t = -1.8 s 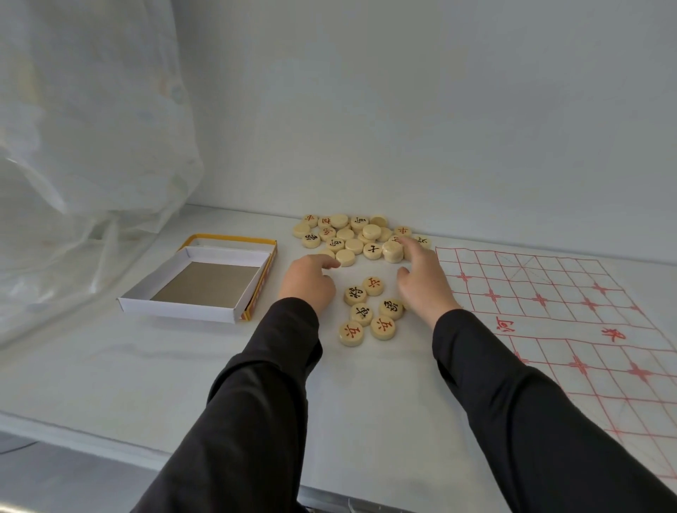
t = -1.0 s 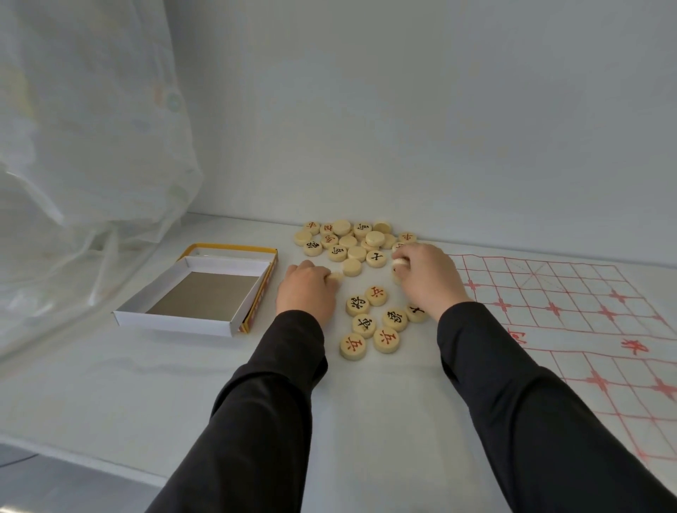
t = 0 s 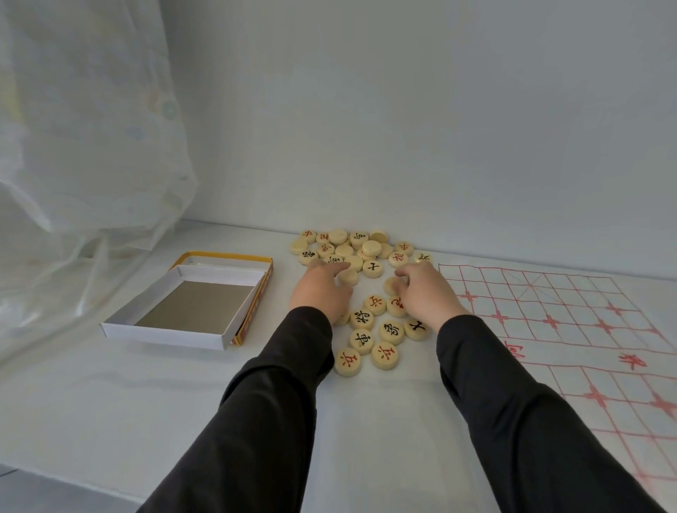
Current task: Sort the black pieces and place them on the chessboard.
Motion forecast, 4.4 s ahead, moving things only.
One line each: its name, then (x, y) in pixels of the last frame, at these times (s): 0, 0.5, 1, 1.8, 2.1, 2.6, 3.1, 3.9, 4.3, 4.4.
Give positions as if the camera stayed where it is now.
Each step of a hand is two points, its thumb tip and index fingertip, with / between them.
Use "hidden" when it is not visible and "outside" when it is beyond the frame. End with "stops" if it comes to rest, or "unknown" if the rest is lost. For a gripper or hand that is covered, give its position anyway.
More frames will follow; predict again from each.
round wooden chess piece with red character: (347, 277) (348, 283) (347, 286) (357, 300) stops
left hand: (345, 281)/(347, 256) (346, 281)/(346, 269) (350, 282)/(347, 273) (337, 273)/(351, 266) (338, 289)/(361, 251) (337, 280)/(353, 257) (338, 276)/(340, 269) (335, 272)/(344, 270) (378, 360)/(357, 273) (366, 388)/(347, 285)
right hand: (394, 277)/(395, 267) (403, 277)/(393, 268) (408, 281)/(386, 268) (416, 274)/(400, 255) (390, 289)/(374, 249) (398, 280)/(384, 246) (395, 278)/(386, 251) (415, 232)/(395, 246) (409, 272)/(400, 304) (409, 287)/(395, 297)

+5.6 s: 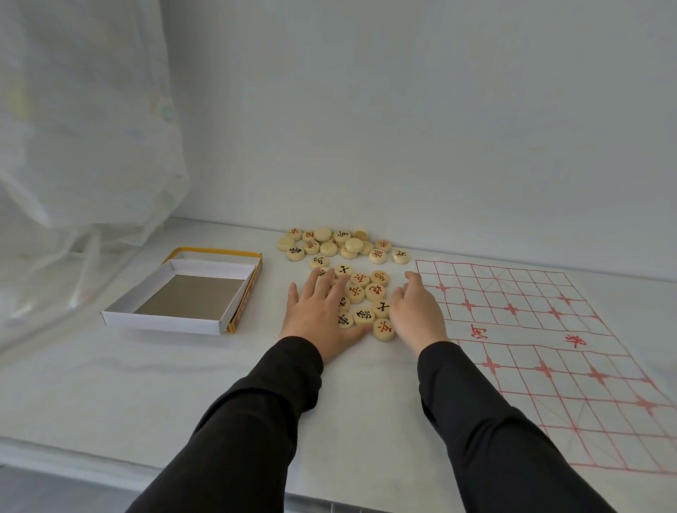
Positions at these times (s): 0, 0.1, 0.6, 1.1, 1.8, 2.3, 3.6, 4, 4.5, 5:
left hand: (372, 317)/(346, 267) (366, 308)/(343, 264) (342, 276)/(321, 252) (331, 273)/(312, 255) (330, 270)/(313, 254) stops
right hand: (401, 285)/(407, 267) (402, 285)/(408, 268) (388, 264)/(380, 239) (369, 252)/(358, 245) (353, 247)/(348, 235) (375, 240)/(373, 252) (367, 251)/(366, 249) (376, 254)/(370, 262) (393, 233)/(378, 240) (391, 234)/(381, 231)

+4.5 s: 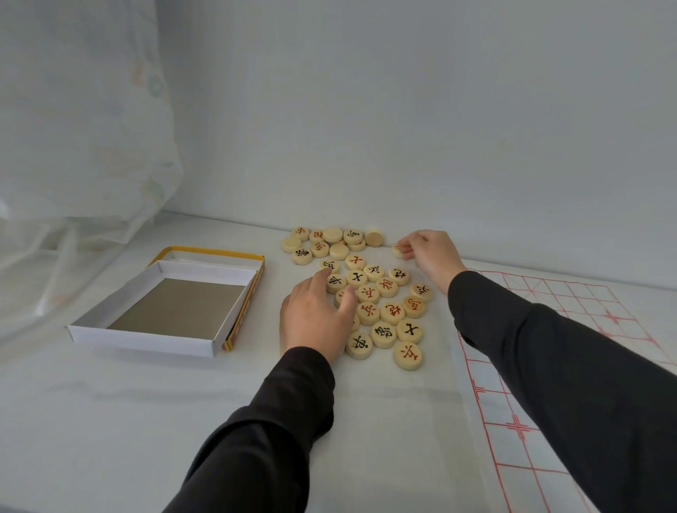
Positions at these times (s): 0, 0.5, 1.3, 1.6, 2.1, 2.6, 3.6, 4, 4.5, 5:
left hand: (346, 283)/(327, 263) (346, 281)/(329, 262) (346, 280)/(330, 262) (346, 279)/(330, 262) (345, 279)/(331, 263) (345, 277)/(329, 262) (292, 281)/(287, 252) (295, 276)/(287, 249) (300, 269)/(290, 241) (297, 261)/(290, 239)
right hand: (414, 236)/(397, 244) (413, 237)/(400, 233) (375, 236)/(362, 231) (404, 240)/(386, 225) (381, 250)/(357, 219) (401, 257)/(380, 228) (338, 256)/(332, 245) (343, 242)/(342, 259) (336, 232)/(327, 220) (327, 229)/(328, 224)

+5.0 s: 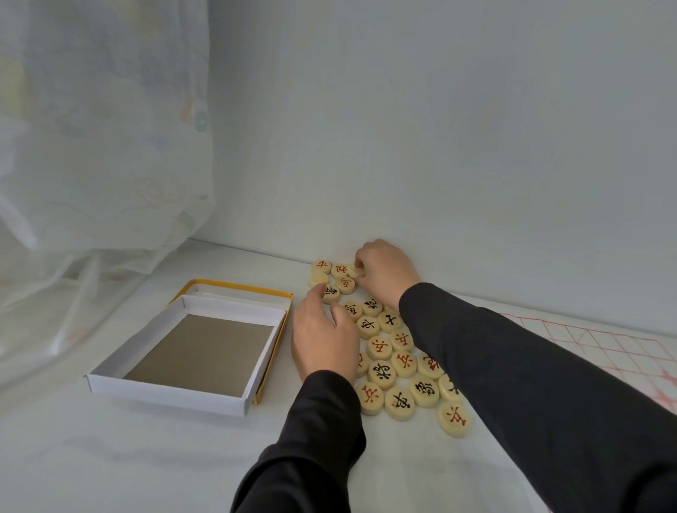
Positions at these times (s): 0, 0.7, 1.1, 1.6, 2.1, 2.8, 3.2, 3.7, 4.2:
left hand: (330, 303)/(321, 277) (325, 297)/(321, 276) (308, 311)/(299, 281) (292, 323)/(270, 285) (289, 323)/(269, 286) (303, 315)/(292, 281) (313, 310)/(301, 276) (339, 302)/(344, 283) (357, 332)/(366, 303)
right hand: (358, 266)/(358, 260) (376, 279)/(370, 280) (360, 263)/(343, 259) (306, 283)/(314, 273) (321, 278)/(330, 287) (348, 281)/(323, 249) (362, 259)/(342, 257) (422, 265)/(408, 280) (453, 302)/(432, 301)

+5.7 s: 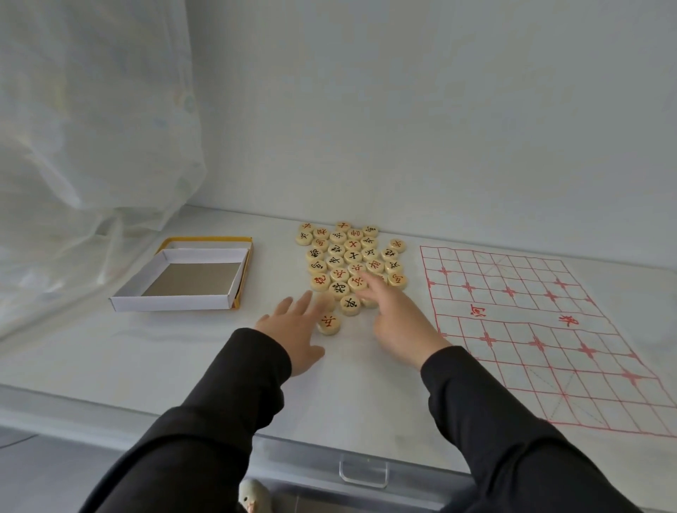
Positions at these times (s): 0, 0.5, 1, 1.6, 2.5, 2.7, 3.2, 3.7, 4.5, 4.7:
round wooden chess piece with black character: (350, 305) (358, 312) (369, 337) stops
round wooden chess piece with black character: (338, 289) (339, 288) (356, 307) stops
round wooden chess piece with black cross character: hidden hidden (370, 304) (384, 306) stops
round wooden chess piece with black character: (394, 267) (394, 267) (394, 267) (394, 267) (390, 263) (392, 264) (395, 292) (395, 292) hidden hidden
round wooden chess piece with black character: (389, 254) (389, 254) (389, 254) (389, 254) (389, 254) (389, 254) (389, 254) (399, 279) (402, 264) (402, 264)
left hand: (324, 344)/(328, 288) (332, 348)/(329, 292) (334, 316)/(322, 285) (350, 332)/(356, 285) (327, 299)/(316, 261) (339, 294)/(333, 255) (345, 297)/(350, 269) (331, 303)/(337, 265) (317, 308)/(300, 270) (318, 306)/(300, 268)
right hand: (379, 317)/(354, 270) (366, 313)/(343, 263) (394, 305)/(377, 263) (385, 302)/(381, 268) (393, 281)/(379, 245) (404, 288)/(393, 252) (401, 268)/(389, 233) (407, 273)/(397, 274) (367, 285)/(343, 254) (378, 269)/(364, 243)

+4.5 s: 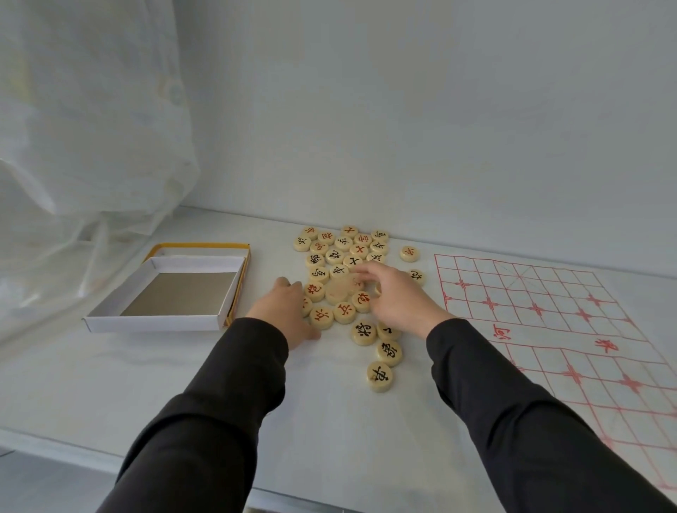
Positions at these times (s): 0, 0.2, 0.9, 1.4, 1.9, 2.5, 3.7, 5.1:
left hand: (320, 328)/(301, 283) (321, 325)/(301, 280) (341, 347)/(323, 277) (323, 356)/(308, 275) (334, 345)/(295, 270) (328, 316)/(281, 262) (328, 306)/(287, 270) (327, 296)/(322, 269)
right hand: (376, 302)/(349, 265) (389, 284)/(373, 253) (379, 292)/(356, 262) (381, 283)/(359, 272) (357, 289)/(340, 267) (345, 280)/(308, 242) (365, 285)/(333, 261) (388, 283)/(340, 263)

